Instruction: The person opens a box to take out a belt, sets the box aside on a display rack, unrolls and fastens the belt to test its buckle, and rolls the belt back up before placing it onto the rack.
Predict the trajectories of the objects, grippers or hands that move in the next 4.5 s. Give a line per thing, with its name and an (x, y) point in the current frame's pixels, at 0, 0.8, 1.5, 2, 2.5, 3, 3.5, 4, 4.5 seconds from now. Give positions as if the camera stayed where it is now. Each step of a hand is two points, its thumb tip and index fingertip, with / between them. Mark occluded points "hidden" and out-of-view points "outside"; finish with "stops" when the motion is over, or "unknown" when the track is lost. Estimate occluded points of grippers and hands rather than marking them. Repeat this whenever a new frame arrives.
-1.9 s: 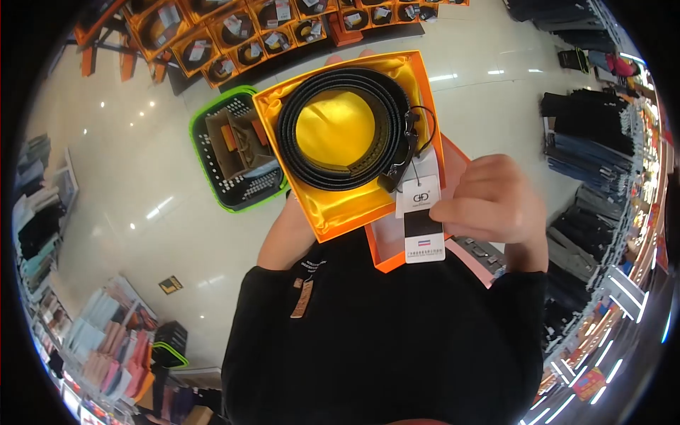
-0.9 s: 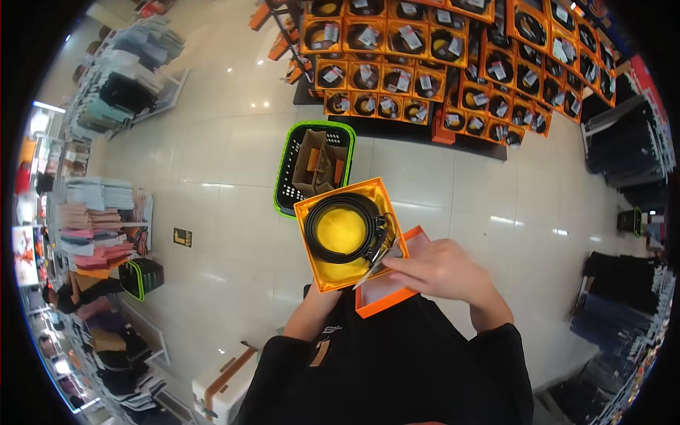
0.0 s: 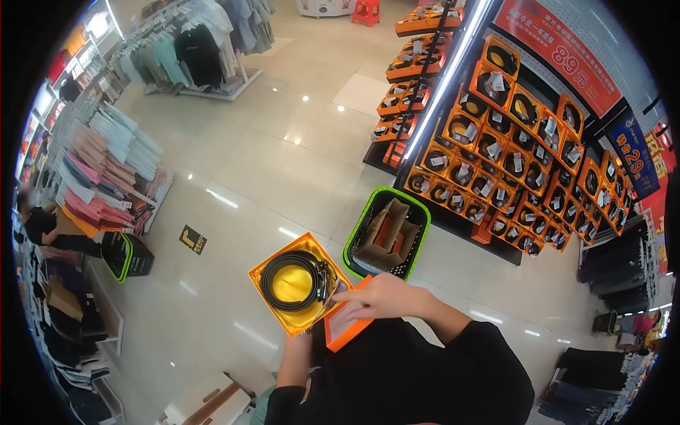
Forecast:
black leather belt with buckle and tags: (293, 280) (283, 144) (284, 63) (303, 47) (330, 17) (362, 17) (375, 2) outside outside
orange box with yellow satin lining: (301, 284) (287, 142) (284, 58) (302, 43) (333, 14) (363, 14) outside outside outside
orange box lid with white interior: (350, 317) (333, 142) (315, 53) (327, 32) outside outside (455, 12) (447, 6) (446, 7)
left hand: (284, 283)/(292, 266) (268, 133)/(289, 130) (272, 54)/(294, 55) (292, 40)/(305, 44) (320, 10)/(331, 17) (356, 9)/(365, 17) outside/(379, 2) outside outside/(401, 3)
right hand: (354, 318)/(337, 300) (334, 139)/(342, 137) (318, 54)/(323, 57) (323, 34)/(326, 37) outside outside (439, 7)/(441, 8) (428, 1)/(432, 4) outside/(403, 0)

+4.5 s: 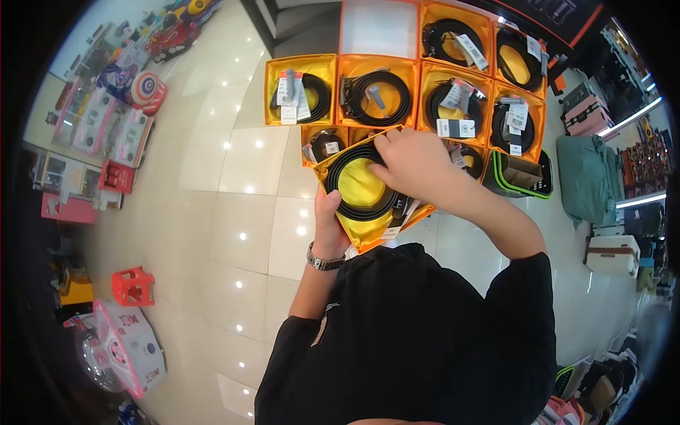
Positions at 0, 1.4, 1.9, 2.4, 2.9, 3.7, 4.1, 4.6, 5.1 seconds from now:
black leather belt with buckle and tags: (363, 183) (452, 169) (587, 251) (547, 256) (531, 234) (426, 155) (388, 189) (393, 203) (359, 216)
orange box with yellow satin lining: (372, 191) (416, 153) (362, 52) (365, 22) (378, 24) (411, 25) (411, 25) hidden hidden
left hand: (336, 190)/(344, 165) (368, 140)/(394, 133) (306, 27)/(327, 25) outside outside (424, 169)/(401, 127) (375, 201)/(353, 161) (376, 206)/(367, 168) (343, 219)/(339, 182)
right hand: (377, 161)/(390, 149) (473, 147)/(481, 121) (604, 219)/(617, 193) (554, 224)/(572, 206) (533, 201)/(546, 187) (440, 154)/(441, 129) (414, 169)/(401, 155) (422, 192)/(405, 184) (384, 199)/(366, 205)

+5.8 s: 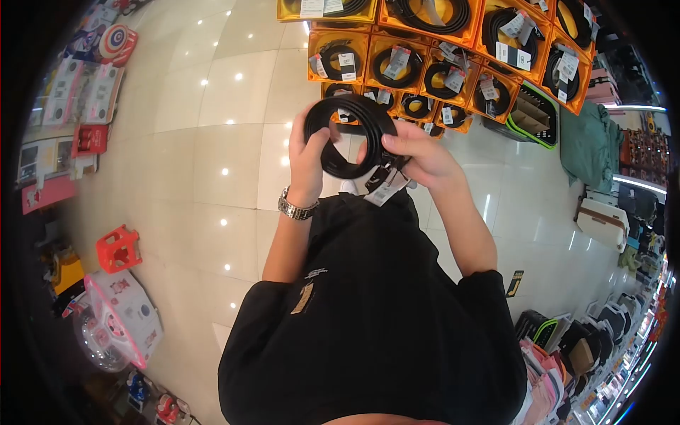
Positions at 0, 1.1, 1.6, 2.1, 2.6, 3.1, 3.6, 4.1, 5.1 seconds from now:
black leather belt with buckle and tags: (351, 136) (411, 132) (421, 138) (412, 118) (368, 115) (376, 117) (416, 120) (480, 130) (494, 133)
left hand: (325, 132)/(318, 104) (402, 203)/(414, 174) (392, 192)/(407, 199) (370, 183)/(386, 202) (347, 179)/(364, 186) (361, 181)/(388, 179) (402, 203)/(419, 182) (476, 203)/(482, 185) (489, 191)/(495, 190)
right hand: (386, 131)/(364, 131) (460, 123)/(431, 110) (473, 126)/(450, 116) (467, 107)/(442, 94) (416, 84)/(394, 81) (411, 88)/(394, 87) (446, 86)/(429, 89) (500, 105)/(485, 103) (508, 111)/(496, 109)

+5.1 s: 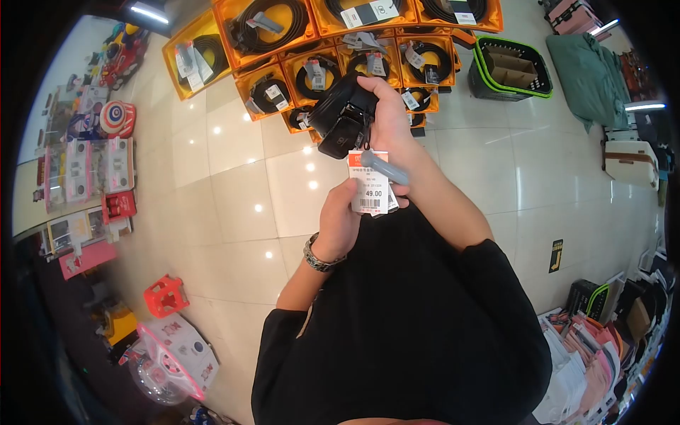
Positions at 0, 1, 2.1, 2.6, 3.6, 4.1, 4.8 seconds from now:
black leather belt with buckle and tags: (344, 112) (323, 108) (336, 122) (350, 117) (360, 152) (359, 165) (295, 171)
left hand: (352, 177)/(386, 169) (366, 207)/(368, 185) (330, 175)/(316, 150) (330, 165)/(343, 159) (323, 196)/(329, 153) (318, 249)/(322, 163) (212, 207)/(244, 168)
right hand: (359, 78)/(346, 84) (358, 80)/(324, 80) (349, 101)/(341, 94) (332, 124)/(324, 103) (393, 106)/(386, 98) (402, 106)/(392, 97) (338, 142)/(334, 119)

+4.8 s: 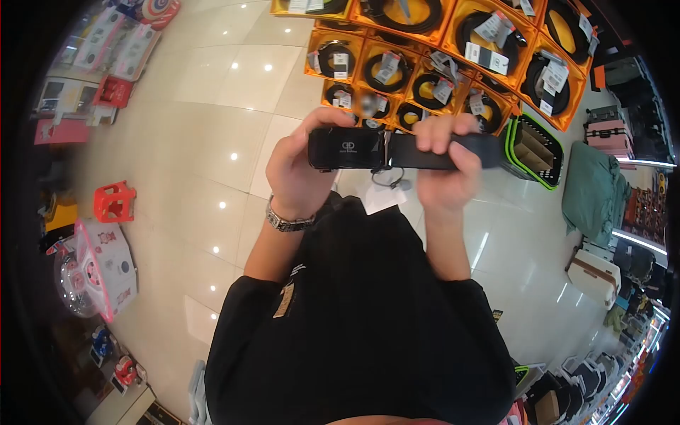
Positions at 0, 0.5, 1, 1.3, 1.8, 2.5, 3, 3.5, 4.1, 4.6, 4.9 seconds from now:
black leather belt with buckle and tags: (409, 150) (357, 156) (319, 153) (299, 162) (309, 136) (354, 135) (362, 115) (364, 144) (366, 134) (388, 144) (399, 146)
left hand: (299, 130)/(348, 114) (229, 211)/(293, 107) (224, 212)/(264, 103) (218, 205)/(256, 102) (203, 152)/(255, 79) (312, 125)/(318, 104) (307, 142)/(314, 96) (243, 144)/(305, 101) (330, 167)/(317, 124) (339, 158)/(331, 130) (344, 161)/(346, 131)
right hand: (455, 150)/(460, 131) (464, 142)/(463, 113) (440, 121)/(431, 95) (426, 157)/(433, 117) (361, 138)/(378, 110) (359, 152)/(343, 104) (336, 133)/(344, 94) (425, 136)/(410, 115) (319, 140)/(350, 115) (332, 140)/(361, 118) (359, 143)/(385, 127)

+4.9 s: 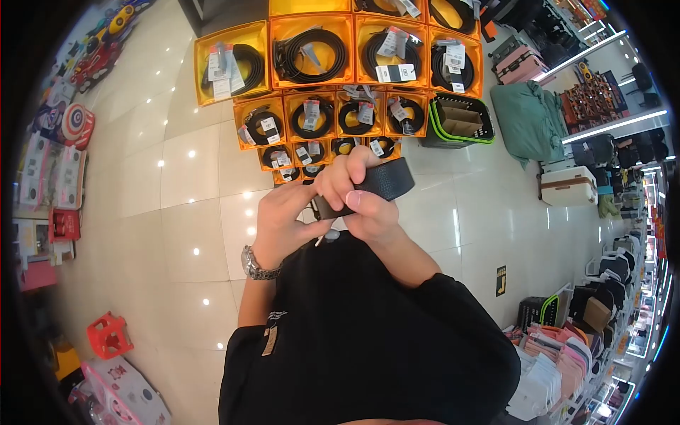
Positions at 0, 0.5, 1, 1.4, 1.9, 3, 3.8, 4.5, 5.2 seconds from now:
black leather belt with buckle and tags: (370, 186) (374, 191) (368, 202) (383, 210) (362, 216) (360, 215) (370, 223) (376, 222) (388, 211)
left hand: (327, 215)/(319, 191) (317, 216)/(313, 193) (323, 224)/(318, 198) (321, 216)/(315, 198) (323, 224)/(317, 210) (319, 231)/(303, 218) (324, 223)/(309, 212) (326, 230)/(310, 220) (321, 219)/(311, 211)
right hand: (349, 199)/(360, 179) (342, 210)/(359, 184) (327, 226)/(343, 200) (342, 227)/(368, 205) (316, 234)/(336, 216) (315, 246)/(332, 222) (325, 251)/(348, 231) (337, 261)/(351, 240) (357, 235)/(383, 216)

